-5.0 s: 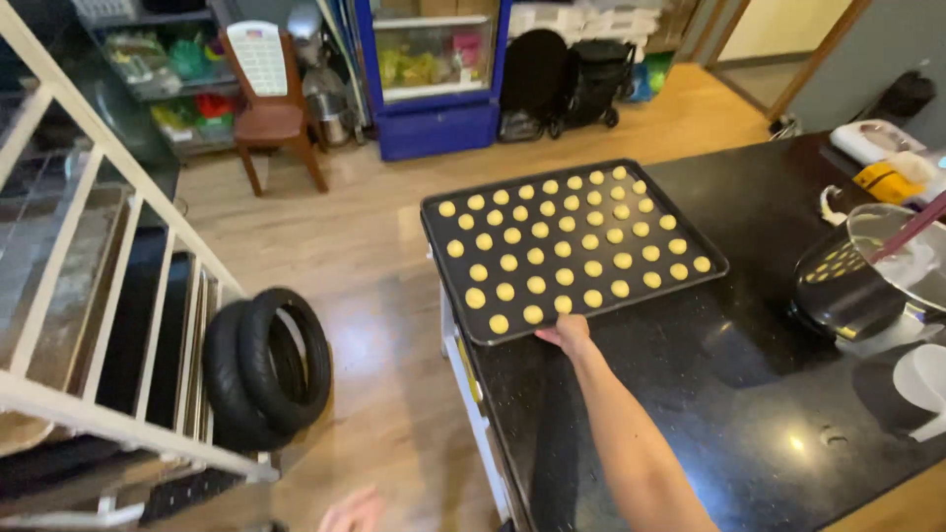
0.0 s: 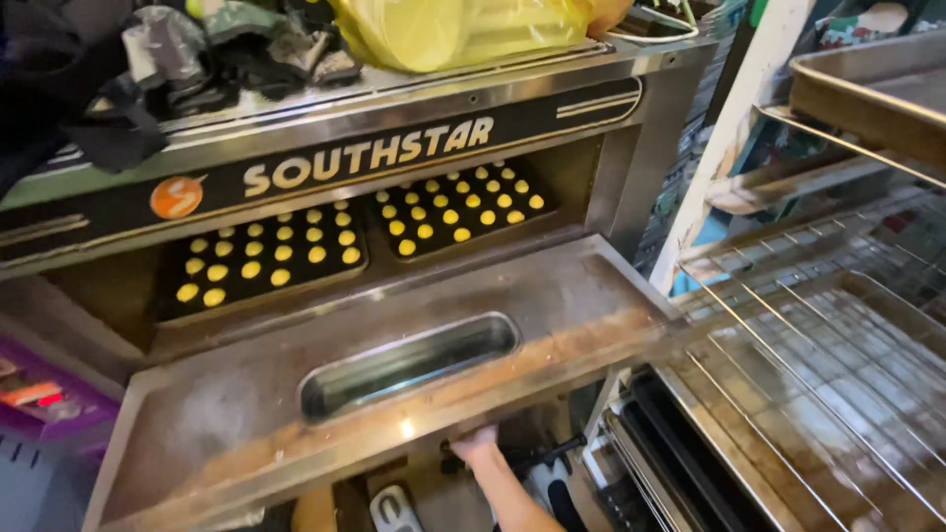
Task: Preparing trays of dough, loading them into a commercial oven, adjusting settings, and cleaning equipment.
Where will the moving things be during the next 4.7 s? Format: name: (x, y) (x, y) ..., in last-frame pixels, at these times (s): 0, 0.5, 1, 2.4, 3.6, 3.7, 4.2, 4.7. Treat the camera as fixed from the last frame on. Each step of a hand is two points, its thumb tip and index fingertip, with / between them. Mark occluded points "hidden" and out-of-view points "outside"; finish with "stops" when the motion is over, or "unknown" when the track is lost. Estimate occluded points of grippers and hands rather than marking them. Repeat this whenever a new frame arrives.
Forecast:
steel oven door with window and handle: (406, 369) (407, 328) (433, 284) (276, 274) (284, 275) stops
right hand: (515, 433)/(495, 436) (510, 357)/(491, 349) (533, 276)/(481, 257) (248, 279)/(258, 279) (257, 283)/(264, 280) stops

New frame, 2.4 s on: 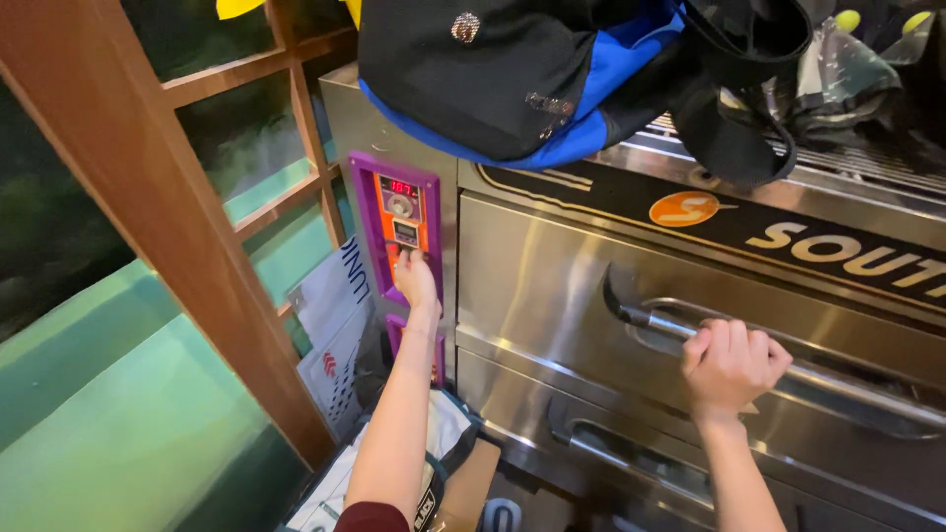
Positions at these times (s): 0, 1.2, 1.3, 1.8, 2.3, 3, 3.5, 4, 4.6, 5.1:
left hand: (416, 251)/(421, 249) (439, 263)/(422, 237) (441, 263)/(422, 237) (439, 271)/(423, 239) (432, 278)/(425, 241) stops

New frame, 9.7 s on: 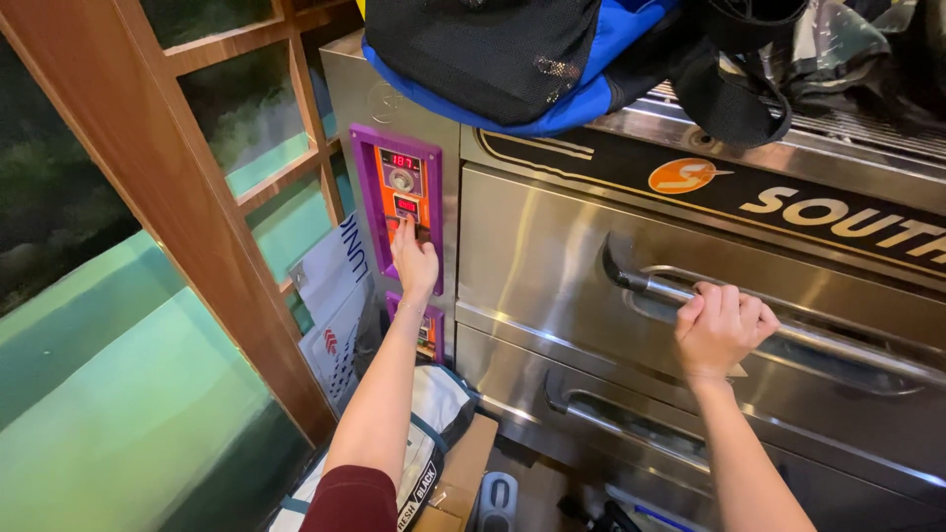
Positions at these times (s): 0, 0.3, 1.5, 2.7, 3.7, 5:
left hand: (427, 247)/(413, 215) (424, 247)/(419, 218) (426, 248)/(416, 221) (428, 246)/(409, 215) (431, 249)/(412, 219) outside

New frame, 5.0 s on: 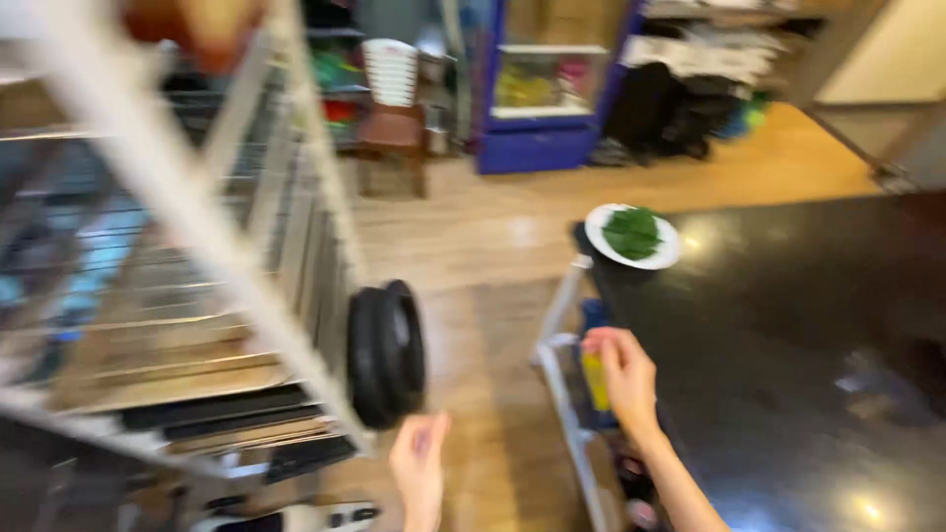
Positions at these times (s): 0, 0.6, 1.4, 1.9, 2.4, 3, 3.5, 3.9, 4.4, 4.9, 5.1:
left hand: (442, 426)/(441, 431) (633, 285)/(638, 301) (742, 98)/(755, 90) (726, 157)/(718, 148) outside outside outside outside outside outside outside
right hand: (600, 348)/(588, 343) (731, 260)/(718, 255) (751, 174)/(742, 172) (816, 173)/(812, 179) outside outside outside outside outside outside outside

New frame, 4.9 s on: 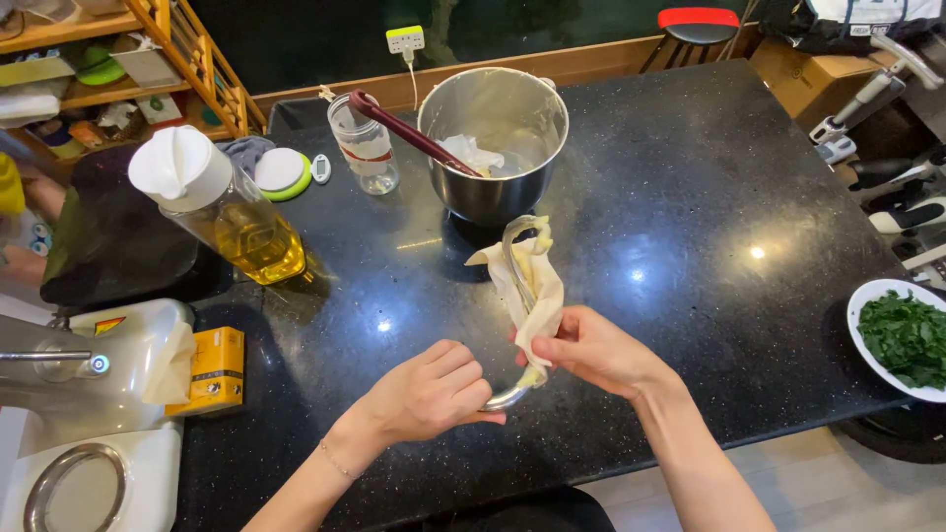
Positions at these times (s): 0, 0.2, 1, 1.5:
metal dough hook: (532, 325) (525, 336) (580, 364) (521, 319)
crumpled paper towel: (528, 288) (520, 299) (559, 265) (677, 205)
left hand: (508, 408)/(469, 397) (497, 429)/(473, 414) (476, 468)/(475, 482) (473, 388)/(459, 414)
right hand: (535, 349)/(514, 338) (531, 339)/(515, 336) (542, 289)/(535, 263) (649, 225)/(668, 180)

